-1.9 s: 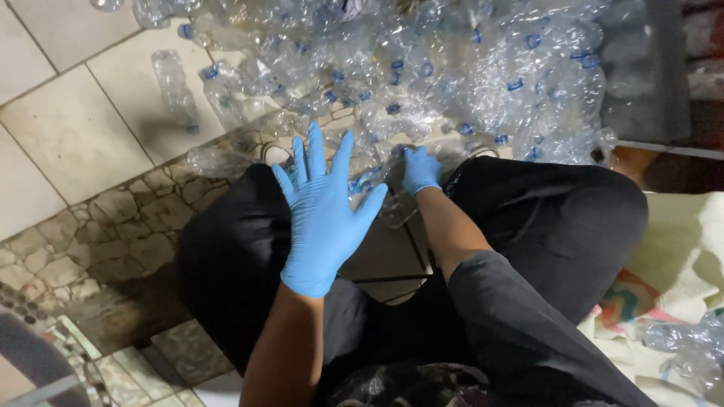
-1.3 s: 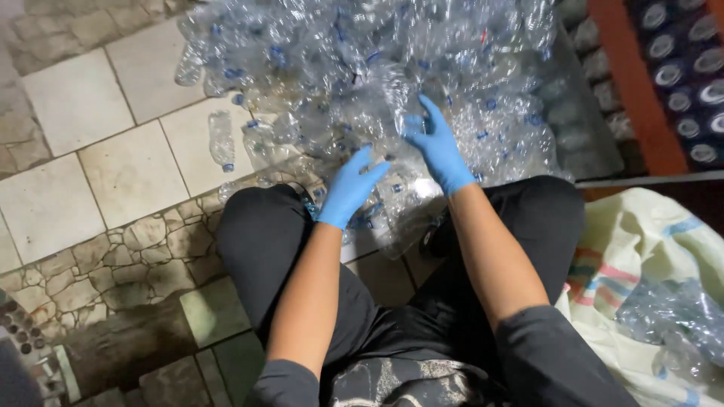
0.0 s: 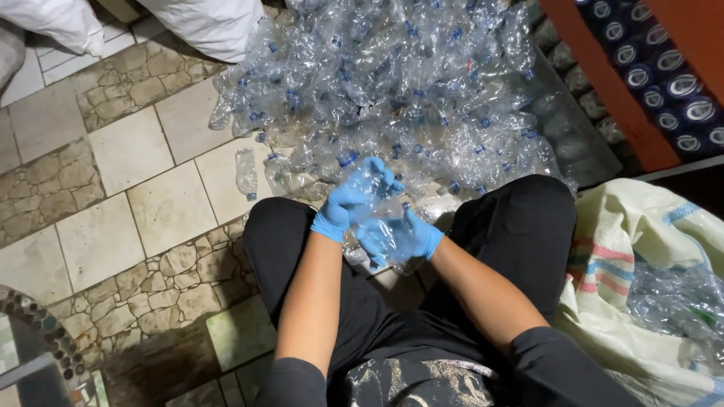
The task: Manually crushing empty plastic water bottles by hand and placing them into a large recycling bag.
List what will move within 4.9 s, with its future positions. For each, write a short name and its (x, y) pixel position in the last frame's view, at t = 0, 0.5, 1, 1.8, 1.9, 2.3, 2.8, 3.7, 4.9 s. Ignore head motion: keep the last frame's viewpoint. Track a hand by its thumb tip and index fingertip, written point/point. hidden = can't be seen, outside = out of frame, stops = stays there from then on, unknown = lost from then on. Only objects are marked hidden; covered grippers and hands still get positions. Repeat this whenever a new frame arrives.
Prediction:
clear plastic bottle with blue neck ring: (374, 211) (365, 200) (354, 192) (362, 197) (361, 197) (359, 201) (372, 220) (365, 201) (634, 191)
left hand: (369, 199)/(378, 165) (379, 173)/(371, 172) (350, 160)/(346, 161) (374, 173)/(369, 173) (373, 173)/(366, 173) (367, 178)/(365, 177) (387, 203)/(383, 206) (380, 177)/(370, 179) (414, 204)/(411, 185)
right hand: (413, 205)/(366, 220) (368, 214)/(375, 211) (367, 210)/(359, 193) (365, 221)/(369, 198) (366, 216)/(371, 186) (363, 221)/(363, 193) (378, 257)/(365, 248) (366, 215)/(381, 223) (587, 217)/(620, 201)

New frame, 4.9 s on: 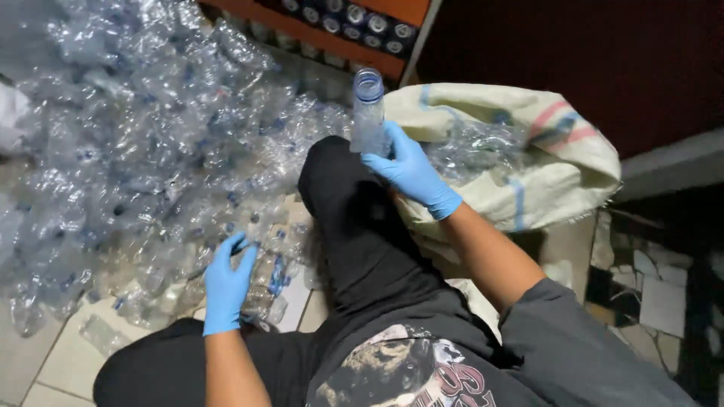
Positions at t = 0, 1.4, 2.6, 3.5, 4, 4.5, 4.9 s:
clear plastic bottle with red neck ring: hidden hidden (272, 178) (210, 270) (256, 282) (264, 265) (250, 271)
left hand: (254, 250)/(242, 235) (232, 248)/(231, 233) (198, 249)/(198, 247) (221, 285)/(225, 274) (248, 279)/(285, 269) (288, 267)/(276, 253) (282, 265)/(280, 258)
right hand: (358, 162)/(370, 131) (462, 112)/(463, 79) (275, 196)/(296, 172) (220, 214)/(208, 207) (218, 243)/(211, 254) (216, 246)/(222, 250) (213, 270)/(217, 258)

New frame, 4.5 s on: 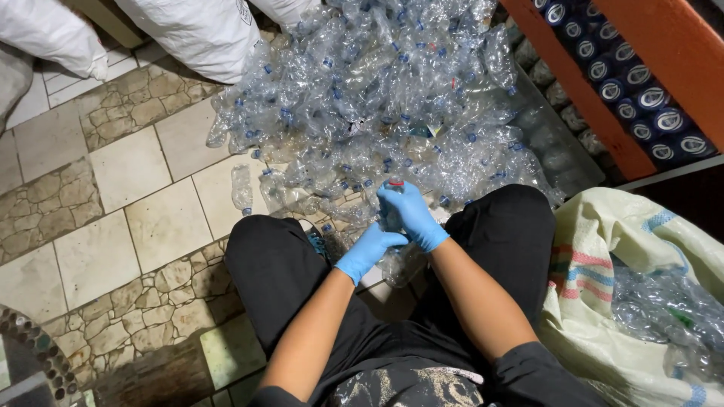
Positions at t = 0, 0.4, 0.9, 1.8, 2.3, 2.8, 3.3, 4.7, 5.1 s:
clear plastic bottle with red neck ring: (394, 228) (381, 225) (390, 256) (386, 220) (385, 222) (387, 224) (390, 245) (387, 219) (378, 234)
left hand: (406, 245)/(405, 227) (401, 240)/(404, 233) (405, 247)/(412, 264) (396, 217)/(385, 208) (395, 233)/(385, 241) (399, 236)/(400, 231) (402, 229)/(412, 250) (393, 220)/(392, 238) (366, 207)/(394, 236)
right hand: (380, 187)/(380, 193) (366, 202)/(374, 196) (399, 202)/(364, 208) (381, 179)/(378, 191) (379, 187)/(378, 201) (371, 191)/(370, 199) (401, 174)/(379, 197) (387, 175)/(378, 191) (387, 210)/(360, 190)

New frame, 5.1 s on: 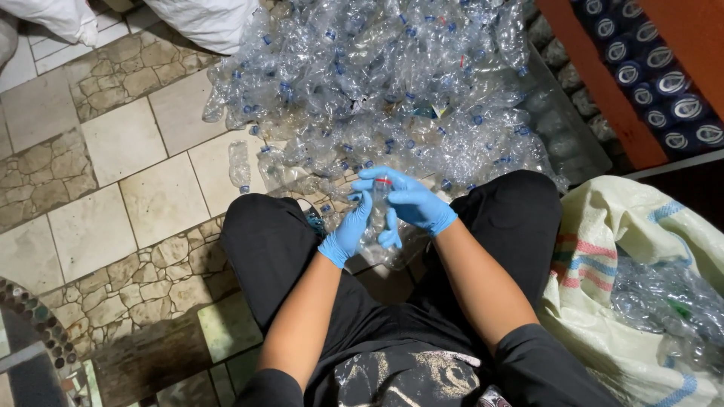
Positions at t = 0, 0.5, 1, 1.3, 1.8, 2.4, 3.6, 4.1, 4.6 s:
clear plastic bottle with red neck ring: (378, 218) (378, 213) (376, 202) (373, 200) (371, 196) (504, 177) hidden hidden hidden
left hand: (367, 189)/(395, 220) (374, 190)/(390, 201) (398, 224)/(385, 192) (380, 202)/(376, 185) (368, 184)/(383, 184) (409, 203)/(402, 173) (401, 192)/(394, 161) (363, 166)/(354, 142) (367, 166)/(362, 152)
right hand: (388, 193)/(360, 172) (374, 191)/(371, 175) (372, 202)/(370, 183) (364, 200)/(366, 180) (359, 195)/(363, 176) (511, 163)/(531, 141) outside (424, 147)/(429, 140) (428, 176)/(423, 176)

